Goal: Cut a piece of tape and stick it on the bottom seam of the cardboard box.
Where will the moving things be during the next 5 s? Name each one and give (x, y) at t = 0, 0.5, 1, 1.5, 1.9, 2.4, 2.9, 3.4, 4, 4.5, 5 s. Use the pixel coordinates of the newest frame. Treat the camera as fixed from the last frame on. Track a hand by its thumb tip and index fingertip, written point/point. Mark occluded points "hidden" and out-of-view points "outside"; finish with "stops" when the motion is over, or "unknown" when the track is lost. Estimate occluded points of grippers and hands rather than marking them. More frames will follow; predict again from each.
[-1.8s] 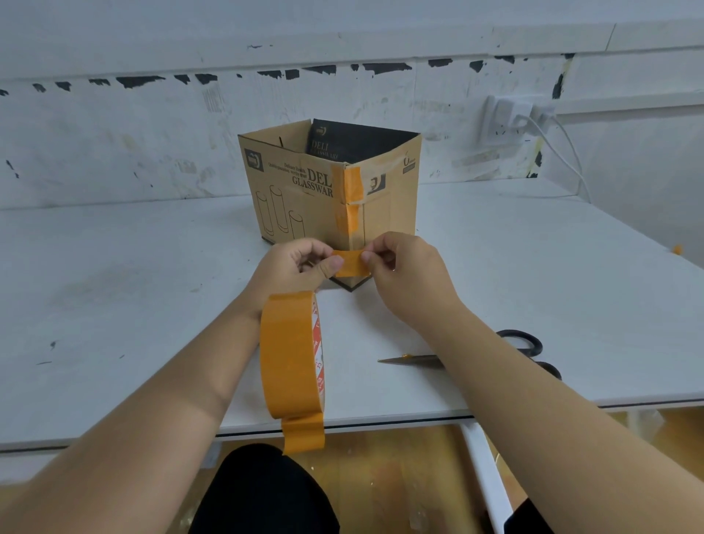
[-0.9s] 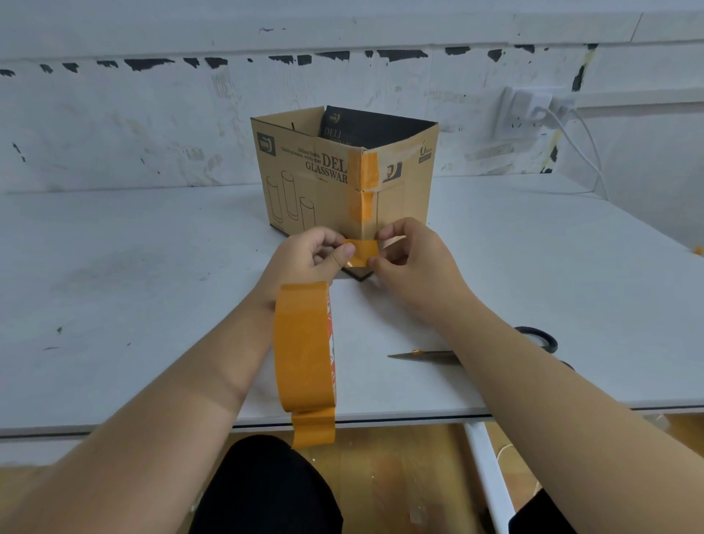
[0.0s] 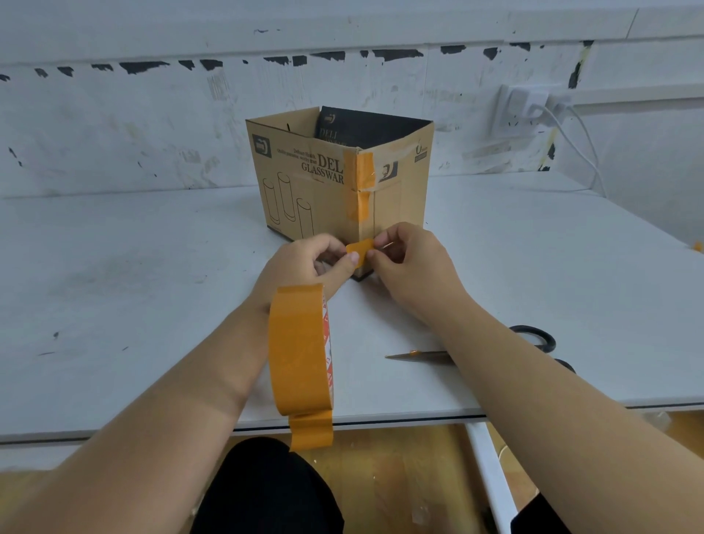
short orange tape piece: (360, 253) (360, 251) (360, 251) (363, 240) (361, 239) hidden hidden hidden hidden (346, 240) (342, 252)
left hand: (357, 256)/(352, 260) (351, 250)/(350, 256) (349, 249)/(340, 255) (363, 243)/(342, 264) (358, 238)/(337, 257) (354, 229)/(329, 259) (357, 236)/(326, 263) (349, 232)/(324, 261) (356, 245)/(328, 267) (350, 244)/(322, 269) (342, 246)/(316, 274)
right hand: (371, 249)/(374, 246) (372, 245)/(374, 247) (370, 245)/(376, 244) (370, 249)/(372, 250) (380, 259)/(365, 249) (378, 264)/(358, 249) (378, 266)/(360, 247) (373, 271)/(352, 251) (369, 270)/(354, 251) (374, 267)/(355, 242) (385, 253)/(378, 237)

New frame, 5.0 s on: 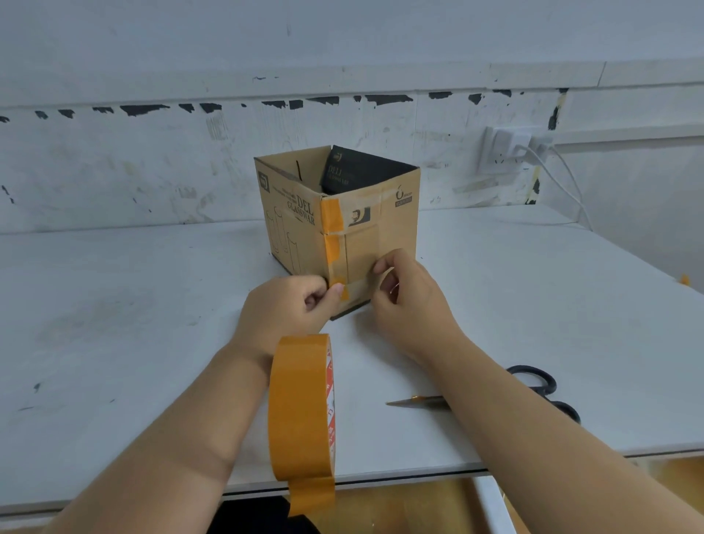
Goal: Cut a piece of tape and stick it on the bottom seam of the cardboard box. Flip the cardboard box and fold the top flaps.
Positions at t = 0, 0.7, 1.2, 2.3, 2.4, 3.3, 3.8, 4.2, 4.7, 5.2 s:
brown cardboard box: (339, 226) (337, 226) (336, 233) (341, 238) (346, 240) (319, 242) (318, 242) (316, 242) stops
left hand: (340, 285)/(313, 314) (337, 263)/(307, 220) (271, 241)/(282, 207) (305, 207)/(297, 211) (279, 209)/(278, 208) (318, 191)/(335, 195) (329, 206)/(344, 198) (321, 209)/(336, 204) (330, 232)/(335, 200) (330, 233)/(335, 189)
right hand: (383, 291)/(376, 275) (409, 247)/(413, 213) (391, 262)/(373, 230) (464, 197)/(434, 158) (454, 190)/(425, 166) (357, 215)/(340, 200) (357, 205)/(346, 200) (345, 211)/(338, 199) (340, 240)/(339, 205) (344, 243)/(340, 203)

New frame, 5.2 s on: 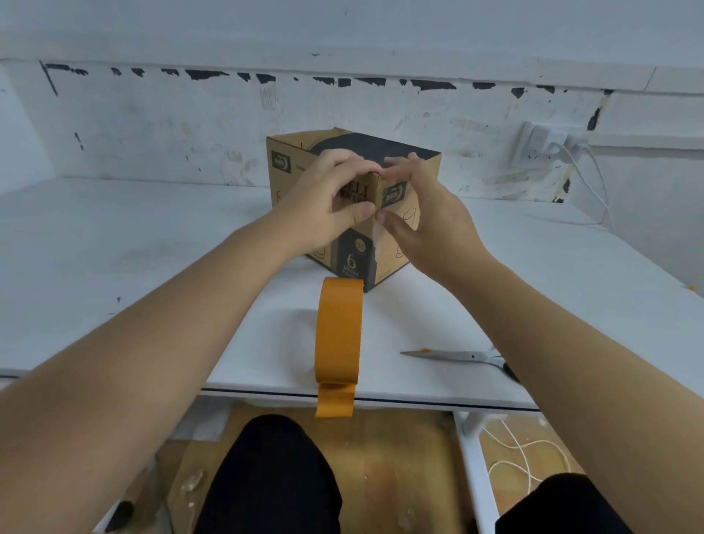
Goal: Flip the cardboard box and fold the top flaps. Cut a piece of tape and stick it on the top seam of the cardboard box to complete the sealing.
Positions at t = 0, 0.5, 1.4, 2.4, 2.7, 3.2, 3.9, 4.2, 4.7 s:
orange tape roll: (339, 330) (339, 330) (337, 324) (349, 308) (346, 304) (342, 306) (349, 308) (348, 311) (344, 313)
left hand: (370, 203)/(378, 165) (295, 423)/(311, 448) (331, 422)/(346, 450) (328, 450)/(342, 470) (328, 447)/(344, 467) (330, 440)/(344, 465) (342, 419)/(341, 440) (344, 412)/(350, 427) (341, 423)/(349, 438)
right hand: (380, 213)/(382, 177) (396, 303)/(368, 299) (332, 372)/(338, 379) (340, 358)/(343, 363) (343, 350)/(338, 349) (342, 355)/(338, 355) (351, 359)/(340, 354) (354, 366)/(332, 347) (501, 337)/(461, 312)

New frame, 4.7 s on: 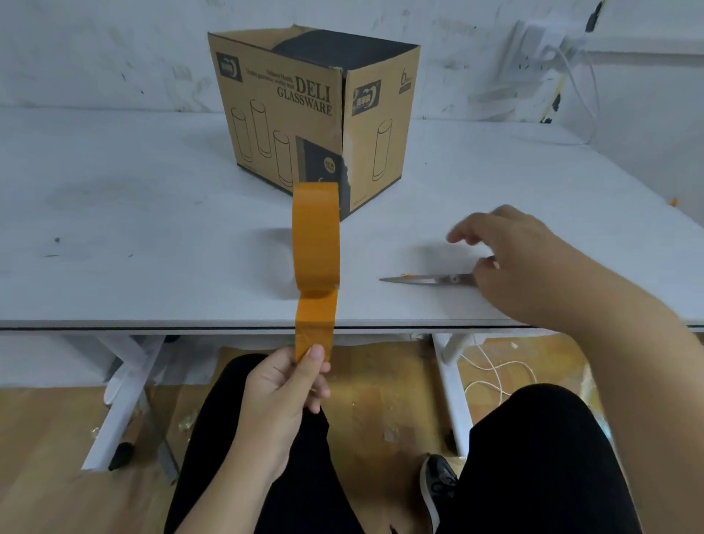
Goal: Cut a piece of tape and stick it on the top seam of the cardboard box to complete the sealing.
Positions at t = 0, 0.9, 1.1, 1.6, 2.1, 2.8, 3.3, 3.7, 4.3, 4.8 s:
black-handled scissors: (462, 280) (460, 372) (443, 365) (417, 362) (373, 348) (384, 368) (473, 281) (461, 274) stops
short orange tape piece: hidden hidden hidden hidden hidden (293, 400) (308, 354) (337, 321) (336, 317) (364, 255)
left hand: (319, 349)/(328, 364) (314, 353)/(326, 376) (313, 353)/(323, 375) (317, 353)/(325, 376) (314, 354)/(324, 375) (291, 408)/(308, 425) (326, 385)/(327, 368) (342, 330)/(348, 341) (351, 321)/(358, 318) (353, 273)/(359, 203)
right hand: (483, 256)/(442, 233) (491, 386)/(479, 364) (468, 382)/(469, 364) (457, 389)/(438, 358) (394, 354)/(403, 339) (422, 359)/(413, 333) (502, 280)/(495, 268) (434, 300)/(421, 263) (341, 332)/(338, 331) (373, 260)/(373, 277)

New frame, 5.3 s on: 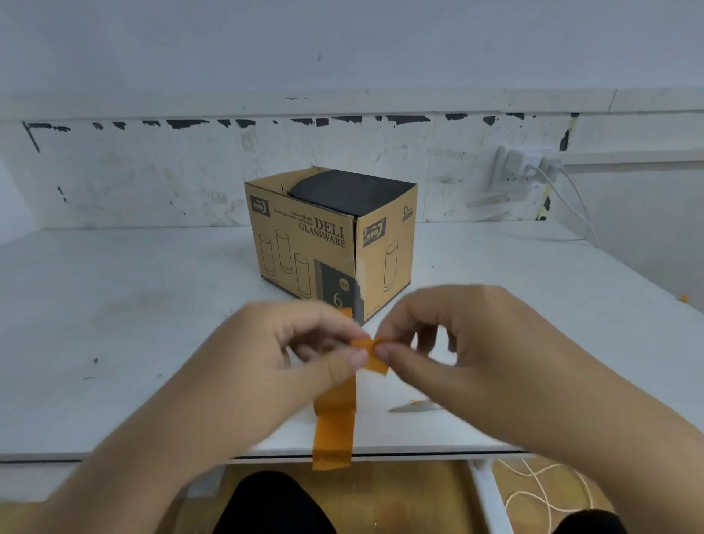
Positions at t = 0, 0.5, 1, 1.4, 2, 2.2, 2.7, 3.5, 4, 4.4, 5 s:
short orange tape piece: (371, 355) (356, 209) (348, 182) (349, 184) (352, 185) (351, 186) (355, 183) (348, 196) (358, 244) stops
left hand: (366, 361)/(381, 345) (351, 209)/(358, 205) (340, 214)/(347, 170) (347, 216)/(348, 171) (348, 215)/(348, 167) (349, 215)/(346, 168) (351, 218)/(348, 170) (339, 196)/(343, 189) (354, 241)/(354, 202) (347, 230)/(360, 199) (355, 227)/(361, 204)
right hand: (371, 355)/(367, 363) (368, 222)/(354, 209) (363, 225)/(353, 176) (359, 225)/(358, 177) (357, 222)/(357, 180) (357, 223)/(357, 181) (358, 222)/(359, 180) (357, 190)/(351, 202) (360, 229)/(360, 237) (357, 221)/(354, 228) (356, 220)/(353, 229)

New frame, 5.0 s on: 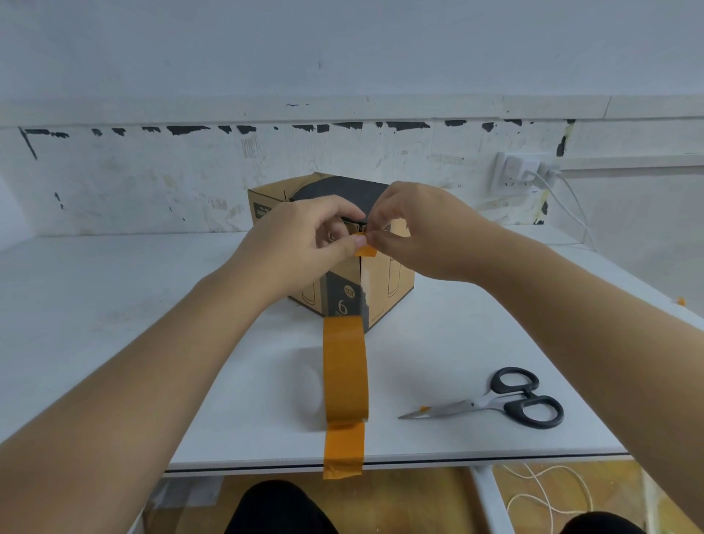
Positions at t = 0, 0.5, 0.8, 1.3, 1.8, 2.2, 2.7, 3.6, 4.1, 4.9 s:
brown cardboard box: (336, 250) (336, 250) (336, 250) (336, 250) (336, 250) (336, 250) (336, 250) (344, 250) (348, 250) (353, 250)
short orange tape piece: (365, 248) (364, 245) (366, 242) (367, 243) (367, 240) (368, 236) stops
left hand: (363, 234)/(369, 212) (357, 237)/(372, 214) (358, 232)/(372, 218) (362, 231)/(373, 221) (365, 232)/(369, 225) (364, 241)/(372, 224) (363, 244)/(368, 223) (358, 220)/(371, 223) (357, 240)/(372, 218) (362, 249)/(373, 221)
right hand: (364, 228)/(360, 237) (366, 230)/(360, 235) (367, 227)/(363, 233) (364, 223)/(365, 230) (363, 224)/(373, 228) (364, 236)/(372, 232) (362, 238)/(376, 228) (372, 224)/(372, 220) (370, 242)/(374, 221) (368, 240)/(374, 218)

